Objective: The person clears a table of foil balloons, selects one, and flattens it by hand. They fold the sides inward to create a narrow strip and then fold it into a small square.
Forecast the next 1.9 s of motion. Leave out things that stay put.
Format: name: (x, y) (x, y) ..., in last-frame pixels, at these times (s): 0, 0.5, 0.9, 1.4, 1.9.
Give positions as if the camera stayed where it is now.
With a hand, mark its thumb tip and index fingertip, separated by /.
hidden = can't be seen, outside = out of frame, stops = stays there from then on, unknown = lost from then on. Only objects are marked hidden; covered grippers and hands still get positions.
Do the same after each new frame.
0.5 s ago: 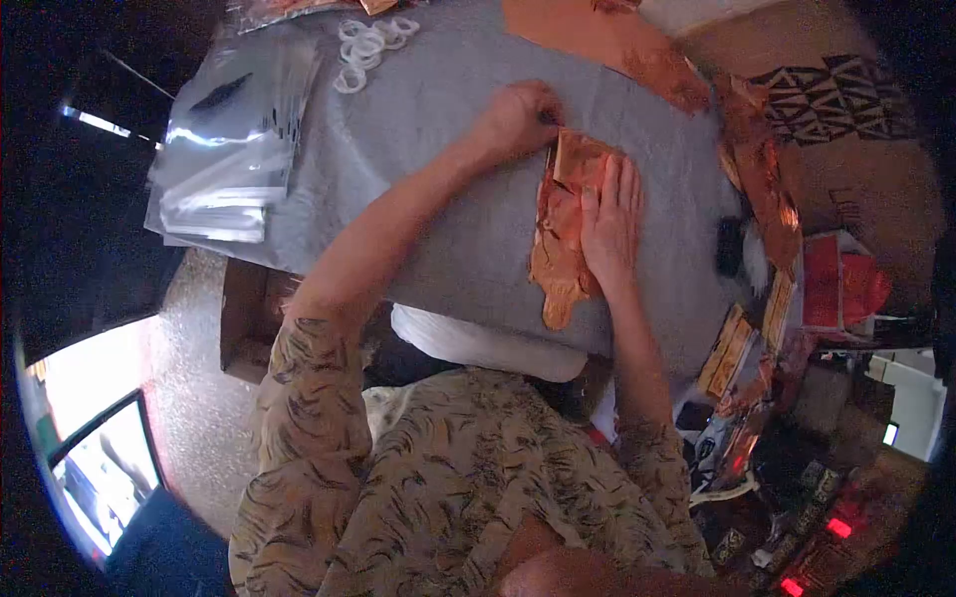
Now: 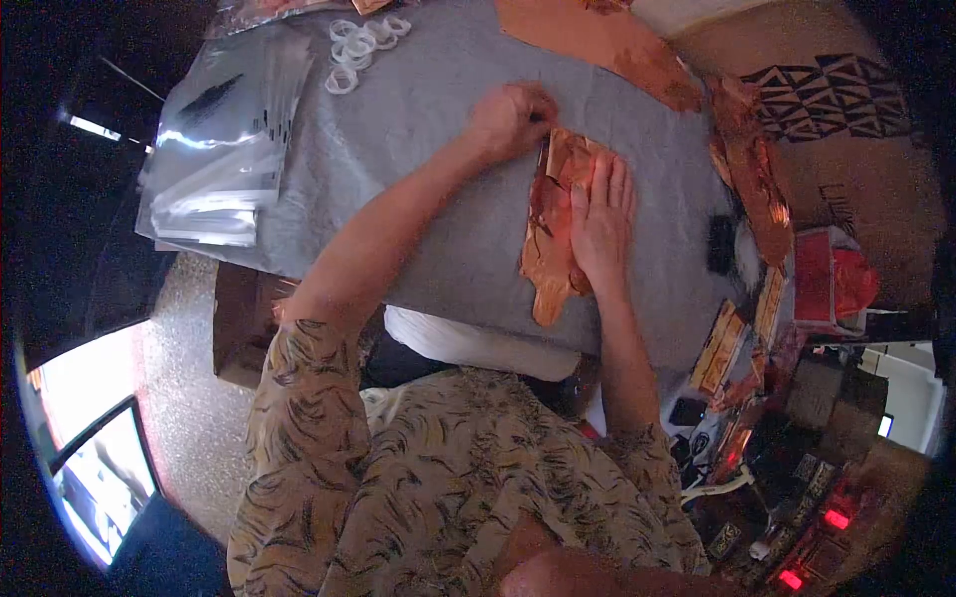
left hand: (548, 126)/(549, 118) (549, 125)/(550, 117) (547, 126)/(547, 117) (542, 123)/(547, 110) (543, 112)/(541, 100)

